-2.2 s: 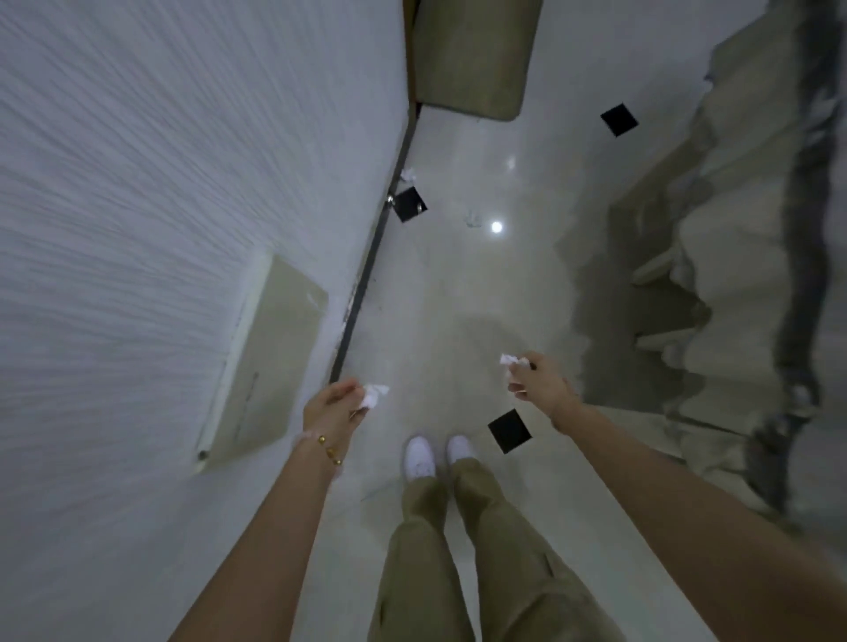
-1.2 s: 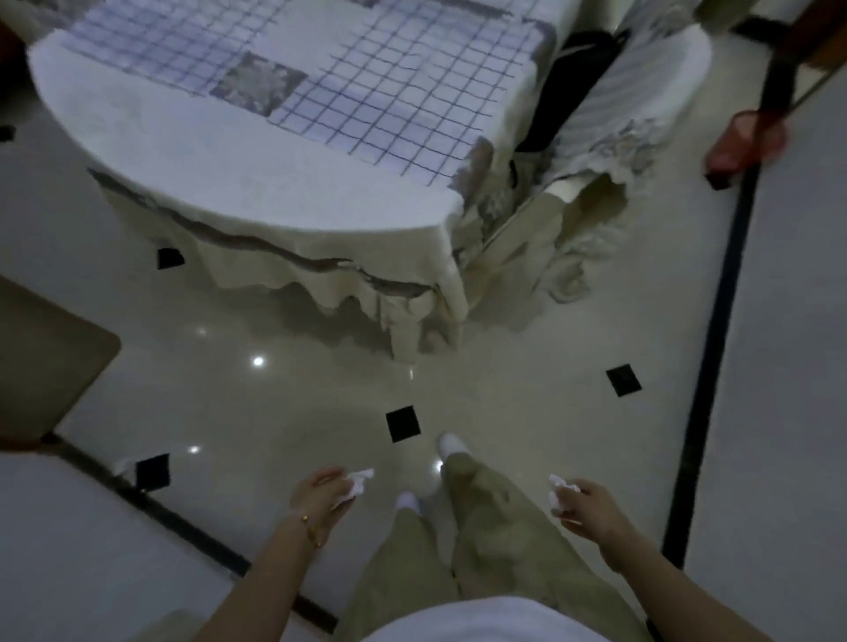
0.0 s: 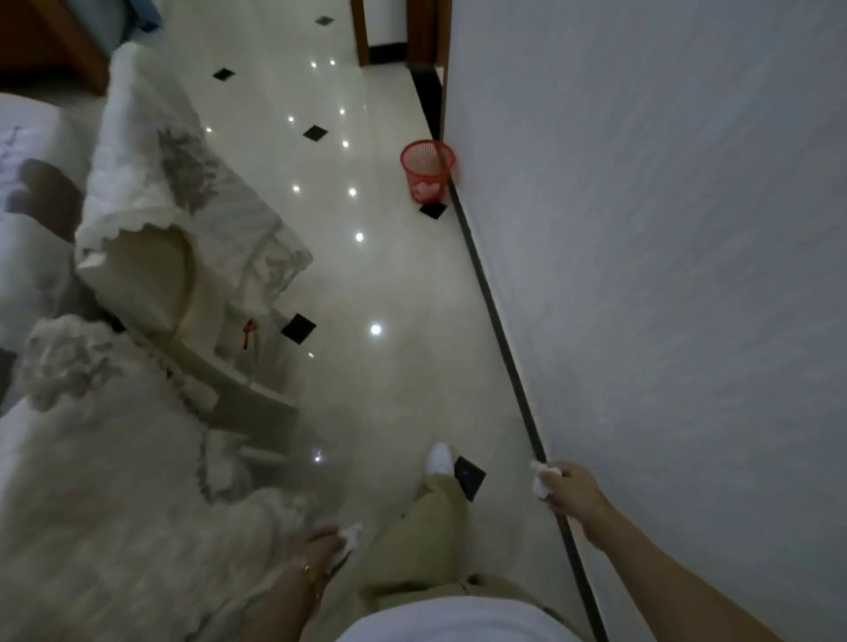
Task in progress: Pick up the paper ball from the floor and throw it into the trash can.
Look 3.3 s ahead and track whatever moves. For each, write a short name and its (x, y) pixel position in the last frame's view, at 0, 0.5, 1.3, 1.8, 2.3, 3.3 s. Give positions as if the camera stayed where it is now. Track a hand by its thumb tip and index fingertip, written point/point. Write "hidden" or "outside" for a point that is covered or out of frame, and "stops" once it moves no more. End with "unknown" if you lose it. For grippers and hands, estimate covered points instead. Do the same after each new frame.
crumpled white paper ball: (347, 540) (410, 262) (405, 135) (403, 88) hidden hidden
crumpled white paper ball: (541, 479) (561, 348) (464, 94) (443, 88) (431, 122) hidden
left hand: (351, 538)/(353, 529) (410, 264)/(407, 254) unknown
right hand: (544, 477)/(548, 496) (556, 349)/(558, 359) (462, 94)/(461, 99) (443, 87)/(441, 88) (438, 125)/(439, 132) (453, 87)/(454, 82)

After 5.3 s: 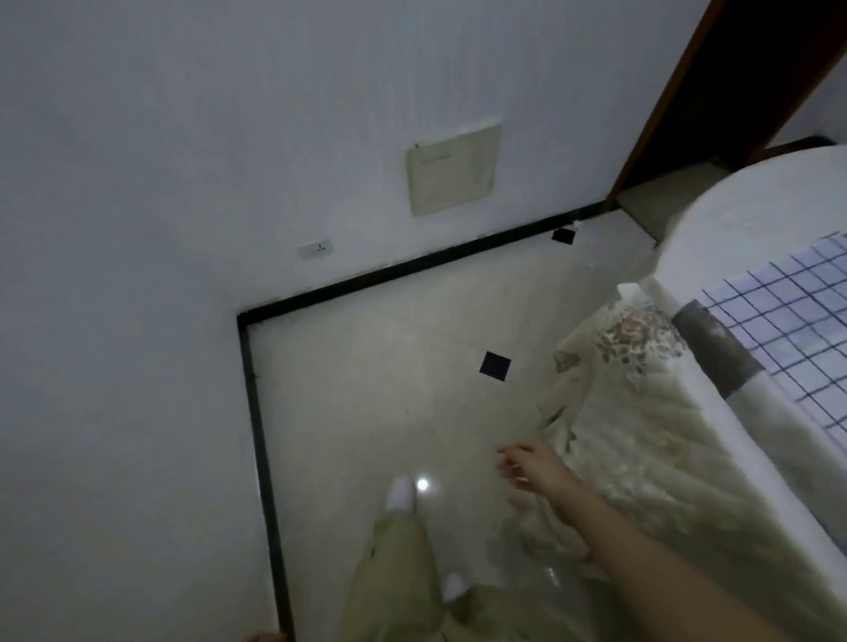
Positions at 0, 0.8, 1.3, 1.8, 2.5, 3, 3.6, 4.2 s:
twisted white paper wad: (577, 224) (577, 224) (577, 224) (577, 224) (577, 224) (579, 229) (593, 200) (637, 85)
small white paper ball: hidden (591, 269) (591, 269) (591, 269) (591, 269) (590, 267) (622, 238) (682, 147)

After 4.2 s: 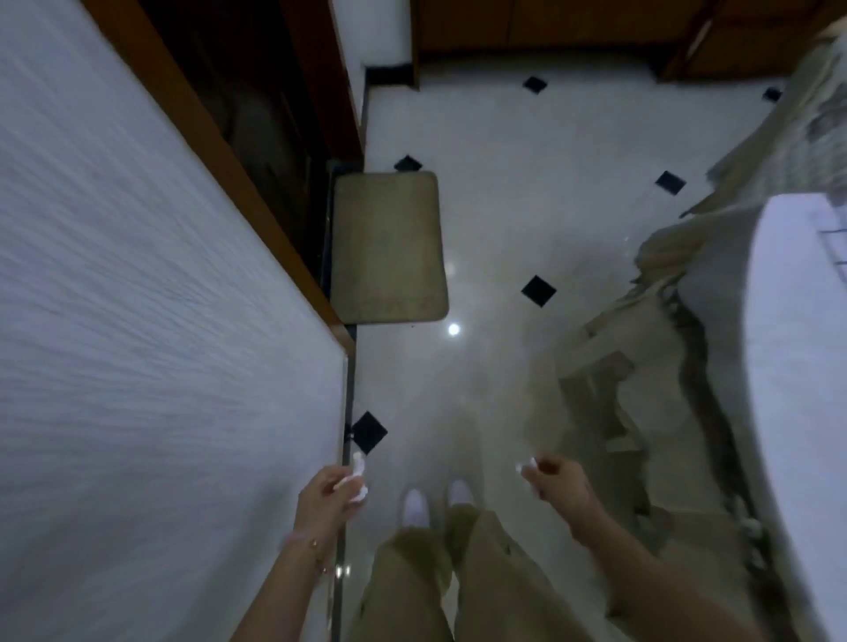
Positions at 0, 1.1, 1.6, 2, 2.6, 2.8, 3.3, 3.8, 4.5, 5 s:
twisted white paper wad: (355, 479) (454, 480) outside outside outside outside outside outside outside outside
small white paper ball: (528, 471) outside outside outside outside outside hidden hidden hidden hidden
left hand: (369, 481)/(363, 482) (448, 481)/(451, 482) outside outside outside outside outside outside outside outside
right hand: (524, 470)/(539, 482) outside outside outside outside outside unknown

